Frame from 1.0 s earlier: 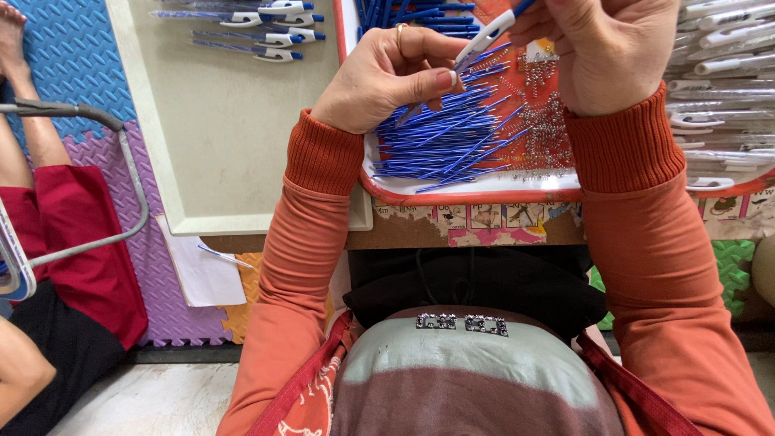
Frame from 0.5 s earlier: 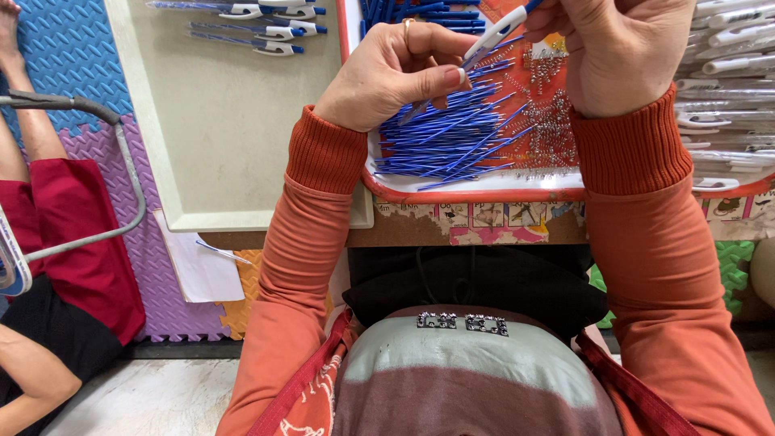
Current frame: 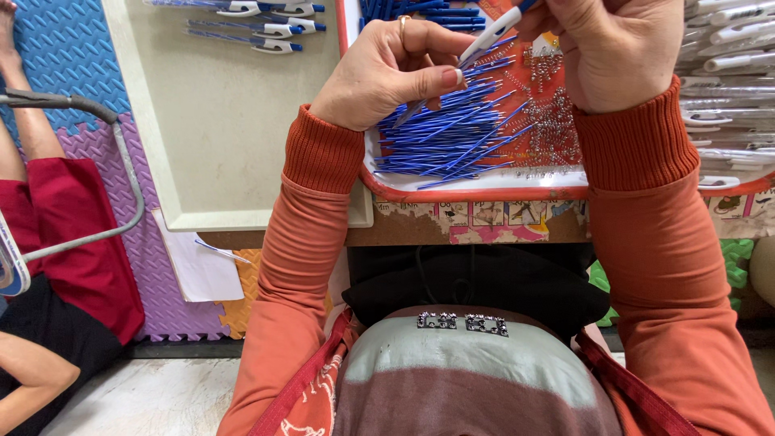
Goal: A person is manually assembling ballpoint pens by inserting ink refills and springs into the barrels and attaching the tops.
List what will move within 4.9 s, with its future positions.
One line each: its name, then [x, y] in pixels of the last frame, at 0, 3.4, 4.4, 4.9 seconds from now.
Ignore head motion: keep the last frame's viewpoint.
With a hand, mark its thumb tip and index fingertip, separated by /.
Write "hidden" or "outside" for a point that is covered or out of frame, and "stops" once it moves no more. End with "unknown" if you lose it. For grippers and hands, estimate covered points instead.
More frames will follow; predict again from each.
right hand: outside/[553, 3] outside/[525, 14] unknown

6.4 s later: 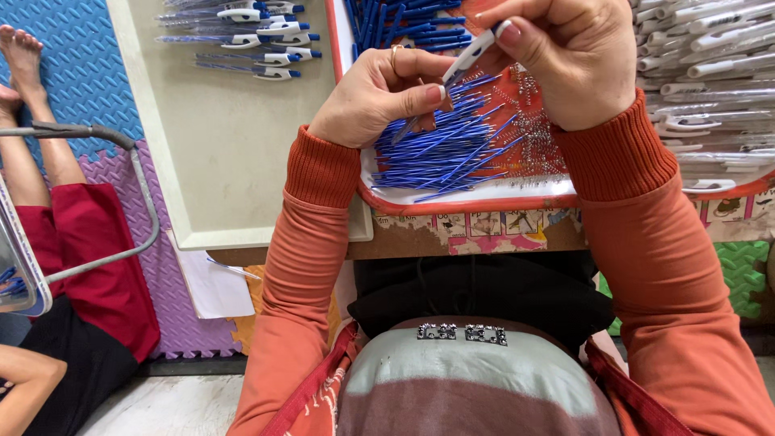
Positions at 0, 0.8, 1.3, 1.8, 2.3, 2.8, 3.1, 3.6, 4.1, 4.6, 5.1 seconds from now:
clear and white pen barrel: [447, 81] [434, 62] hidden hidden hidden hidden hidden hidden hidden hidden hidden
clear and white pen barrel: hidden hidden hidden hidden [436, 7] [417, 19] [428, 28] [438, 46] [441, 55] [440, 53] [423, 41]
small metal spring: hidden hidden hidden hidden hidden hidden [494, 58] [499, 18] [501, 30] hidden hidden
left hand: [441, 97]/[463, 67] [432, 69]/[447, 51] outside/[266, 14] outside [419, 34]/outside [410, 36]/outside [418, 41]/[436, 16] [432, 52]/[452, 28] [437, 56]/[456, 29] [435, 54]/[455, 31] [415, 54]/[435, 22]
right hand: [495, 19]/[484, 23] [516, 8]/[516, 9] outside/[629, 6] outside [511, 33]/[516, 25] [486, 63]/[502, 60] [507, 50]/[501, 52] [523, 17]/[510, 16] [507, 25]/[504, 15] [521, 18]/[532, 20] [511, 62]/[518, 61]

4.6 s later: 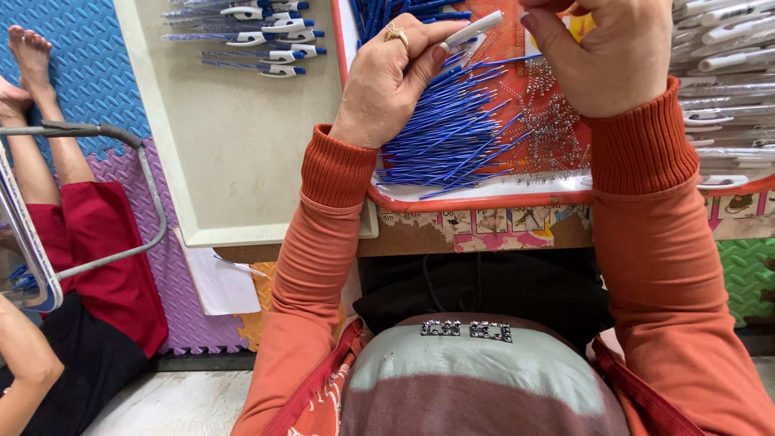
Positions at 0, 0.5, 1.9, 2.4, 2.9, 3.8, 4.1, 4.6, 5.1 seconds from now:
clear and white pen barrel: [448, 45] [432, 32] [455, 52] [454, 50] [454, 50] [452, 50] [453, 51] [456, 55] [460, 54]
left hand: [443, 46]/[464, 22] [424, 45]/[443, 12] [447, 60]/[469, 34] [447, 57]/[470, 31] [407, 19]/[422, 28] [448, 57]/[468, 30] [449, 58]/[470, 34] [451, 65]/[473, 43] [453, 65]/[475, 41]
right hand: [531, 8]/[543, 11] [520, 54]/[527, 53] unknown

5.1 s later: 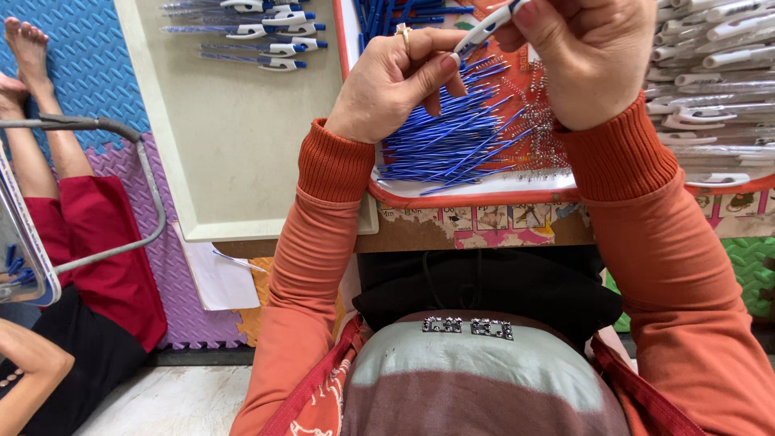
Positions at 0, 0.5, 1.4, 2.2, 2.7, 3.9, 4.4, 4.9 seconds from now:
clear and white pen barrel: hidden hidden hidden hidden hidden [432, 16] [449, 40] [445, 41]
small metal spring: hidden hidden hidden hidden hidden [492, 56] [513, 9] [520, 12]
left hand: [453, 63]/[476, 39] [455, 65]/[476, 42] outside outside/[323, 0] [402, 22]/[398, 31] [427, 33]/outside [446, 46]/[463, 10] [448, 47]/[462, 11]
right hand: outside/[516, 17] outside/[516, 26] outside unknown

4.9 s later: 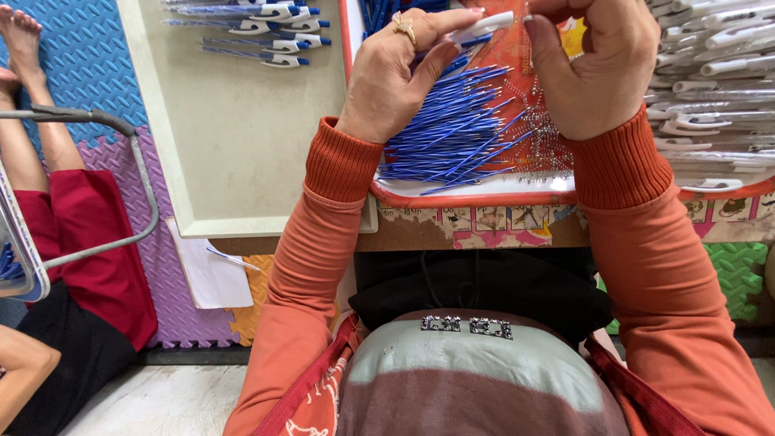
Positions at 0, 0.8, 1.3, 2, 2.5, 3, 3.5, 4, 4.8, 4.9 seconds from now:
clear and white pen barrel: [453, 38] hidden hidden [436, 11] [447, 13] [457, 36] [461, 37] [449, 26] [429, 7] [430, 6]
thin blue ink refill: hidden hidden hidden [451, 62] [451, 67] [530, 10] [526, 9] hidden hidden hidden
left hand: [456, 43]/[470, 9] [418, 20]/[422, 4] [416, 18]/[412, 4] [439, 27]/outside [441, 33]/outside [453, 42]/[465, 11] [458, 50]/[474, 17] [444, 39]/[449, 26] [430, 23]/[433, 12] [431, 24]/[433, 12]
right hand: [538, 17]/[545, 18] [459, 76]/[461, 68] [476, 67]/[473, 80] [472, 59]/[456, 53] [459, 58]/[460, 57] outside outside [509, 26]/[514, 10] [485, 66]/[475, 41] [486, 68]/[478, 51]

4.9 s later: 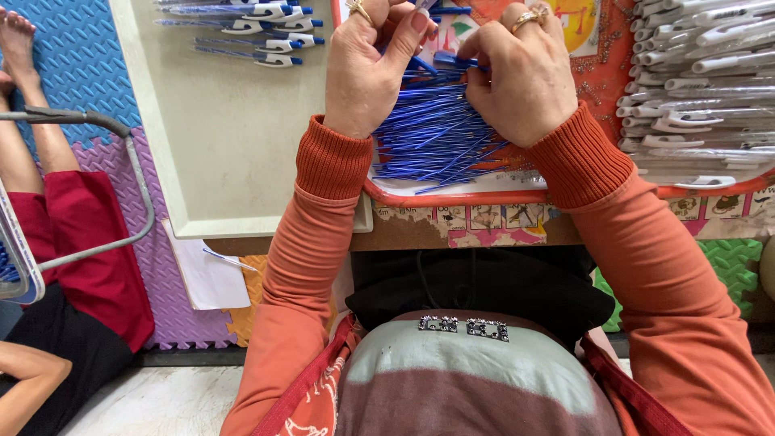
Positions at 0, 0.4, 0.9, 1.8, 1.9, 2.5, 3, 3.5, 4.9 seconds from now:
clear and white pen barrel: [421, 6] [423, 10] [449, 35] [452, 42] [453, 44] [454, 47] [461, 46] [461, 49] hidden
blue pen plunger: [460, 61] [490, 38] outside outside [527, 3] [521, 12] [522, 8] [521, 10] hidden
left hand: [422, 24]/[425, 12] [425, 19]/outside [455, 49]/[467, 15] [456, 52]/[470, 19] [456, 51]/[470, 20] [457, 54]/[472, 23] [464, 57]/[478, 21] [456, 58]/[475, 23] outside
right hand: [479, 67]/[471, 50] [481, 52]/[477, 31] outside outside outside outside/[545, 8] outside/[526, 9] outside/[513, 22] outside/[659, 3]

